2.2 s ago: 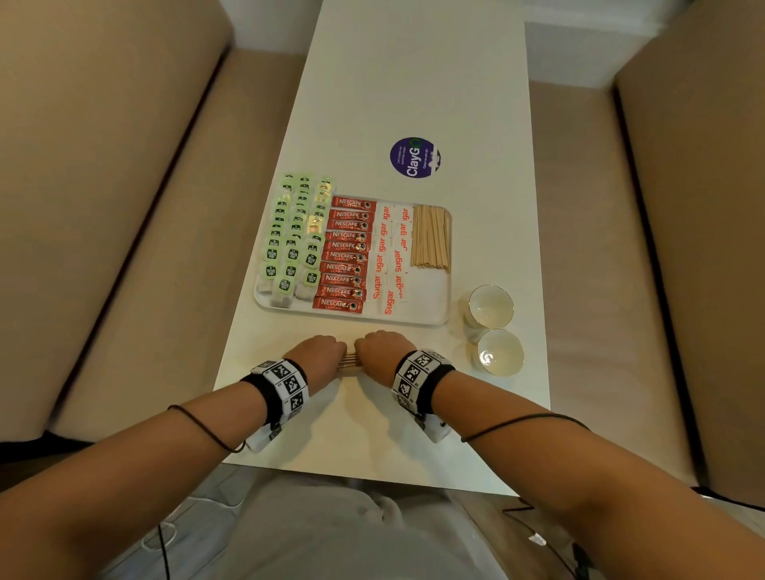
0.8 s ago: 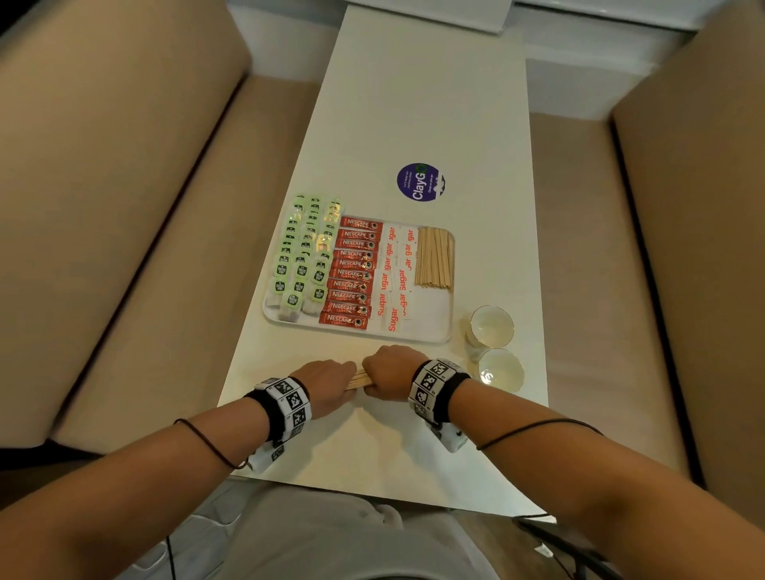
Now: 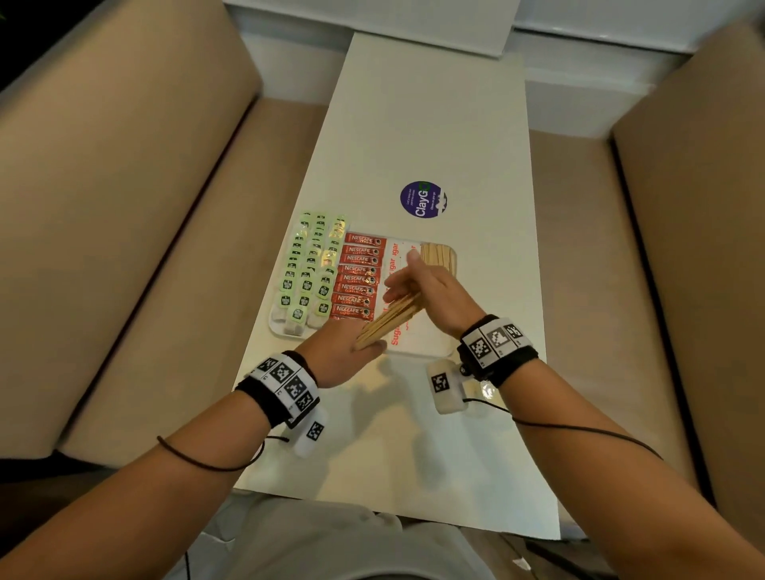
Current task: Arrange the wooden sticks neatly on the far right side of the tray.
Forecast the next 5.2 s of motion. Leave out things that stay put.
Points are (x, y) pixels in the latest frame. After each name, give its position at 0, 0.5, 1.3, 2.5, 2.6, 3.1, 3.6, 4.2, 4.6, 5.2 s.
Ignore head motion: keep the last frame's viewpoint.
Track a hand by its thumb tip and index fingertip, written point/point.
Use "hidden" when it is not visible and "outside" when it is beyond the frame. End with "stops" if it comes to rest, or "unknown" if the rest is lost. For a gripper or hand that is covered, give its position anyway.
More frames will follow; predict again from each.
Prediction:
bundle of wooden sticks: (387, 322) (391, 319) (373, 309) (375, 320) (378, 328) (384, 324) (412, 345) (433, 320) (432, 321) (415, 318)
left hand: (383, 341)/(368, 349) (391, 335)/(386, 336) (343, 260)/(364, 298) (359, 295)/(346, 312) (358, 298)/(345, 312) (391, 282)/(377, 302) (423, 291)/(404, 303) (375, 332)/(373, 335) (366, 341)/(362, 346) (346, 343)/(343, 348)
right hand: (411, 252)/(390, 288) (380, 292)/(387, 305) (391, 282)/(390, 305) (383, 307)/(395, 338) (377, 311)/(388, 340) (359, 328)/(374, 343) (393, 327)/(412, 348) (424, 303)/(437, 322) (420, 310)/(431, 331) (404, 307)/(416, 323)

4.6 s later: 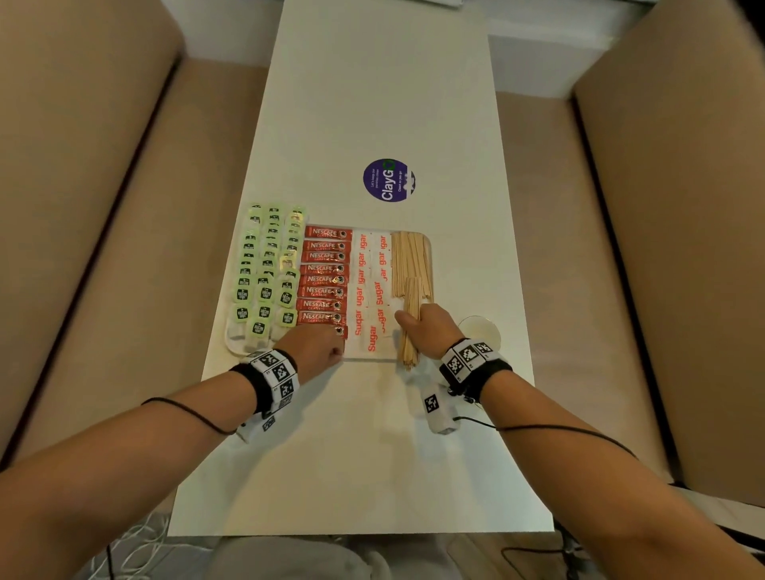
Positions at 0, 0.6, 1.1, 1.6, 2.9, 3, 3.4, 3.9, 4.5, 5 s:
bundle of wooden sticks: (411, 322) (392, 319) (386, 320) (388, 321) stops
left hand: (341, 352)/(337, 356) (319, 355)/(315, 361) (366, 307)/(370, 301) (373, 311)/(371, 297) (389, 339)/(387, 303) (390, 337)/(387, 306) (393, 338)/(384, 322) (381, 314)/(377, 287) (380, 317)/(379, 283) (376, 354)/(374, 284)
right hand: (398, 312)/(411, 333) (380, 308)/(394, 324) (375, 308)/(392, 326) (381, 308)/(399, 320) (415, 324)/(412, 334) (414, 327)/(411, 333) (409, 342)/(405, 335) (397, 341)/(395, 323) (402, 331)/(403, 293) (402, 299)/(389, 280)

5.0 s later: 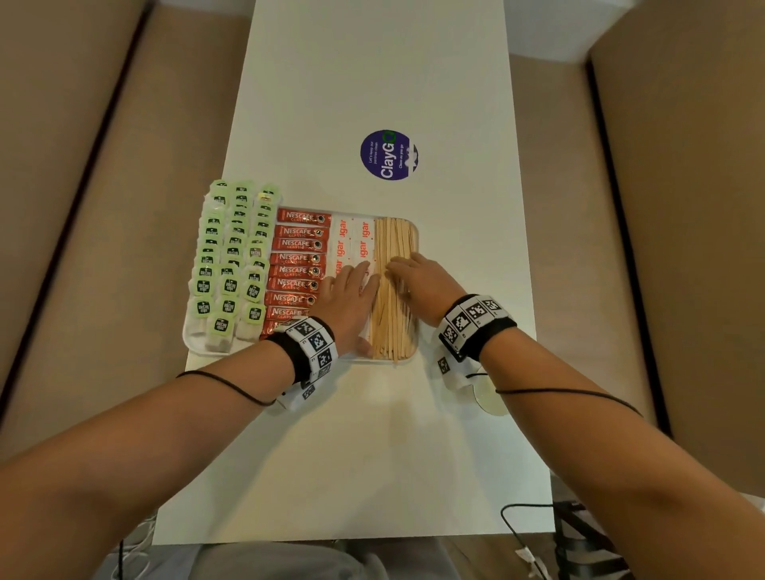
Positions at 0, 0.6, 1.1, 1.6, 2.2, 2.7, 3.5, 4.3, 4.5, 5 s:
left hand: (373, 350)/(372, 274) (382, 348)/(370, 272) (372, 317)/(361, 303) (382, 323)/(373, 300) (380, 330)/(373, 282) (384, 342)/(384, 272) (376, 335)/(374, 276) (380, 335)/(383, 275) (381, 335)/(383, 274) (394, 354)/(384, 275)
right hand: (402, 291)/(389, 270) (392, 357)/(393, 279) (394, 343)/(395, 270) (393, 343)/(390, 273) (424, 305)/(418, 261) (416, 304)/(416, 300) (401, 308)/(398, 273) (400, 310)/(393, 271) (399, 311)/(402, 270) (399, 359)/(410, 287)

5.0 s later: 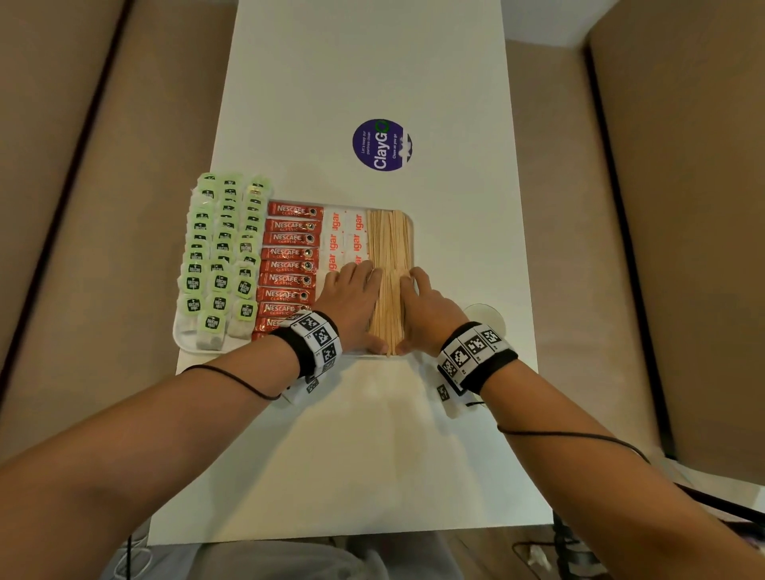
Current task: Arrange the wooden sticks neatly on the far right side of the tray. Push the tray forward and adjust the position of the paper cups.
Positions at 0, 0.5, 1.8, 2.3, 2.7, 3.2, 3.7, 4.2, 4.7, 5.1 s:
left hand: (389, 349)/(378, 269) (398, 351)/(383, 275) (220, 340)/(186, 315) (288, 347)/(295, 317) (311, 357)/(329, 311) (332, 324)/(346, 278) (344, 318)/(353, 277) (232, 274)/(213, 246) (199, 299)/(160, 294) (197, 296)/(195, 292)
right hand: (394, 354)/(405, 281) (388, 354)/(402, 281) (386, 350)/(403, 318) (349, 347)/(343, 332) (345, 346)/(339, 334) (362, 317)/(354, 284) (367, 314)/(361, 286) (412, 292)/(430, 270) (383, 313)/(408, 312) (370, 297)/(402, 302)

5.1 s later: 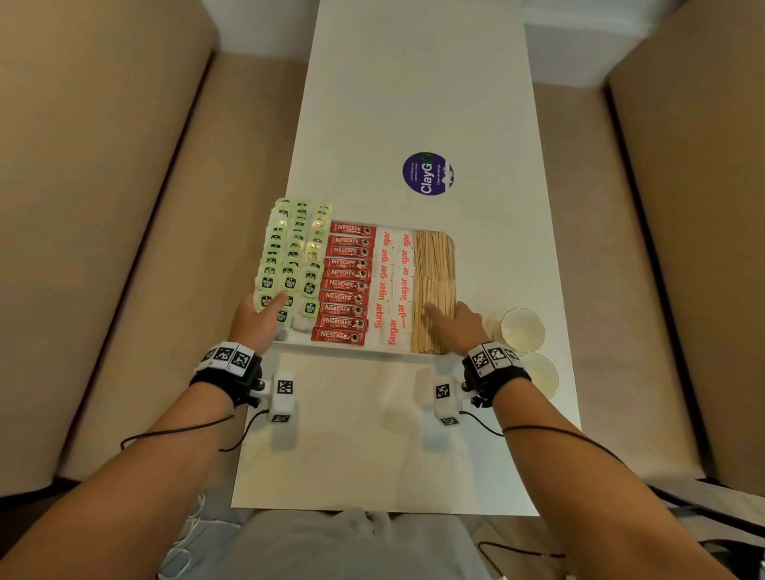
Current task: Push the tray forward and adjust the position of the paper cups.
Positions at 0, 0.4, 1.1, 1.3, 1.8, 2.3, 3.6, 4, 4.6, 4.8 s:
bundle of wooden sticks: (433, 315) (439, 312) (459, 266) (463, 240) (452, 213) (434, 231) (440, 227) (441, 225) (438, 225) (445, 229)
white tray of sachets and creamers: (357, 287) (359, 286) (368, 237) (371, 210) (373, 187) (366, 211) (371, 207) stops
left hand: (284, 293)/(278, 292) (283, 294)/(279, 292) (280, 257)/(283, 244) (285, 228)/(285, 215) (300, 194)/(296, 187) (307, 229)/(298, 217) (306, 250)/(292, 228) (305, 246)/(288, 226) (298, 246)/(286, 230) (289, 241)/(263, 220)
right hand: (424, 299)/(447, 307) (432, 305)/(446, 301) (452, 262)/(464, 252) (460, 233)/(470, 225) (454, 205)/(460, 201) (438, 220)/(443, 224) (437, 261)/(455, 258) (439, 256)/(454, 253) (439, 264)/(457, 256) (436, 245)/(456, 238)

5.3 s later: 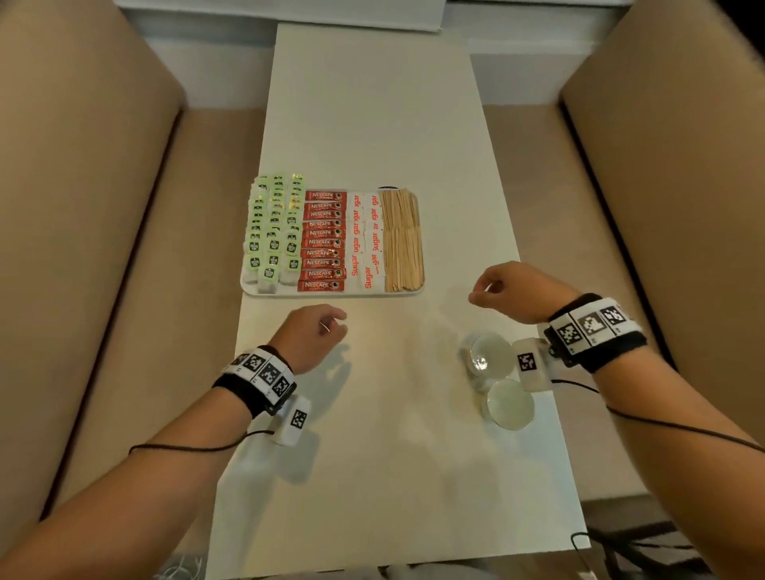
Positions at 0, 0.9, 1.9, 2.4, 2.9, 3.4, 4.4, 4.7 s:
white paper cup: (489, 359) (487, 335) (430, 338) (408, 285) (417, 245) (425, 220) (445, 207) (445, 202)
white paper cup: (508, 404) (508, 404) (495, 397) (454, 309) stops
left hand: (340, 327)/(344, 319) (485, 364)/(474, 313) (447, 359)/(419, 320) (424, 305)/(397, 268) (430, 266)/(408, 230) (437, 240)/(420, 208) (434, 229)/(433, 199) (429, 221)/(432, 195)
right hand: (466, 294)/(476, 298) (501, 319)/(498, 324) (500, 429)/(476, 377) (448, 334)/(444, 291) (444, 332)/(438, 290) (437, 330)/(429, 286) (463, 225)/(447, 204) (461, 219)/(449, 199)

